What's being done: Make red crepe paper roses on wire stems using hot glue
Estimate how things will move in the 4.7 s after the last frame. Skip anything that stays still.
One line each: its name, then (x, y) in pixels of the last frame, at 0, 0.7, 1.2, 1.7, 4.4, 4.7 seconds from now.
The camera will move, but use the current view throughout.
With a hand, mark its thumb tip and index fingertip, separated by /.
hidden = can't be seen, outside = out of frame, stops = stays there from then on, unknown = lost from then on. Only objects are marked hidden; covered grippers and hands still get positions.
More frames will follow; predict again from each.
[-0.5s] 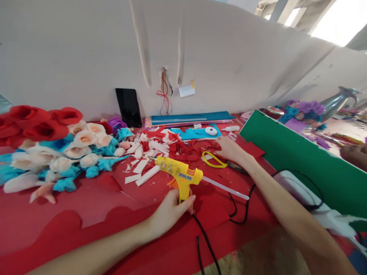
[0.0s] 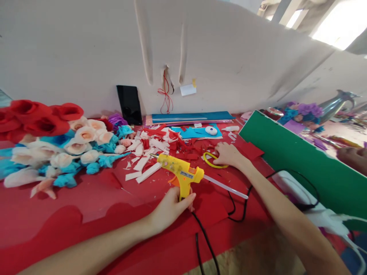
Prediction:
yellow hot glue gun: (182, 172) (186, 177) (196, 186) (199, 186) (224, 155) (224, 155)
scissors with red and yellow handles: (216, 160) (225, 115) (190, 111) (189, 117) stops
left hand: (196, 192)/(192, 203) (196, 192)/(192, 205) (199, 198)/(199, 198) (197, 197)/(203, 197) (178, 136)/(182, 125) (175, 150)/(178, 141)
right hand: (214, 156)/(215, 151) (215, 109)/(214, 107) (184, 114)/(184, 111) (188, 118)/(188, 115) (189, 128)/(169, 127) (165, 138)/(157, 139)

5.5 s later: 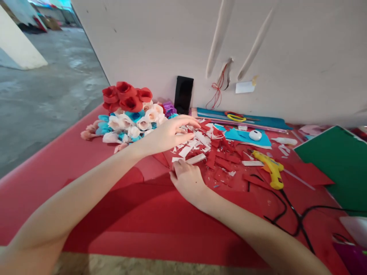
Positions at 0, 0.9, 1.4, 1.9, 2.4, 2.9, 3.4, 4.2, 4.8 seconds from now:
red crepe paper rose on wire stem: (162, 160) (222, 151) (218, 163) (217, 169) (233, 198) (210, 172) (196, 180) (220, 189) (259, 205)
red crepe paper petal: hidden hidden hidden hidden hidden (165, 185) (166, 187) (192, 170) (246, 175)
left hand: (194, 134)/(202, 126) (232, 172)/(234, 164) (231, 179)/(237, 176) (226, 187)/(236, 179) (199, 190)/(209, 174) (165, 182)/(171, 180) (164, 181)/(166, 182) (186, 160)/(191, 157) (248, 189)/(261, 171)
right hand: (168, 171)/(172, 167) (235, 183)/(234, 185) (225, 186)/(220, 180) (225, 184)/(219, 186) (226, 188)/(219, 182) (210, 191)/(207, 196) (197, 196)/(193, 201) (210, 201)/(209, 197) (237, 194)/(240, 188)

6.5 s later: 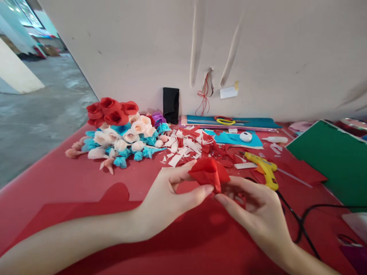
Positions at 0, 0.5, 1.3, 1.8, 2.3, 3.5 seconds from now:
yellow hot glue gun: (265, 167) (265, 167) (265, 167) (265, 167) (265, 167) (275, 166)
red crepe paper rose on wire stem: (211, 174) (214, 180) (212, 196) (211, 205) (206, 199) (192, 203)
red crepe paper petal: (200, 172) (202, 174) (202, 196) (203, 210) (201, 204) (188, 206)
left hand: (212, 187)/(224, 178) (194, 182)/(220, 158) (202, 205)/(225, 173) (210, 209)/(218, 207) (205, 203)/(212, 202) (188, 204)/(198, 200)
right hand: (215, 194)/(214, 184) (221, 197)/(222, 202) (227, 205)/(230, 210) (225, 210)/(222, 213) (221, 203)/(217, 206) (272, 169)/(270, 169)

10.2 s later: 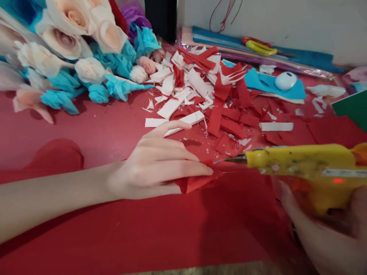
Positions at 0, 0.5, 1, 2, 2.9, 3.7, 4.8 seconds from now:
yellow hot glue gun: hidden (305, 142) (332, 155) stops
red crepe paper rose on wire stem: (198, 180) (203, 185) (215, 204) (213, 209) (220, 200) (220, 191) (217, 196)
red crepe paper petal: (188, 185) (189, 187) (192, 204) (205, 220) (204, 194) (205, 184) (204, 189)
left hand: (194, 186)/(213, 176) (200, 190)/(219, 181) (218, 210)/(229, 198) (209, 214)/(228, 205) (231, 237)/(239, 143) (220, 218)/(244, 164) (236, 237)/(240, 225)

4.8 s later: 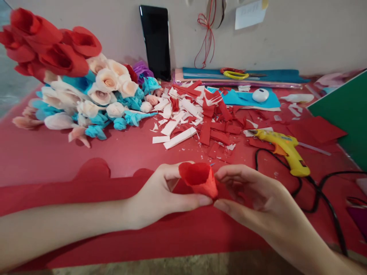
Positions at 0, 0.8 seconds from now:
red crepe paper rose on wire stem: (200, 180) (216, 195)
red crepe paper petal: (192, 176) (209, 201)
left hand: (212, 202)/(214, 195) (212, 195)/(222, 189)
right hand: (212, 201)/(216, 180) (236, 202)/(229, 200)

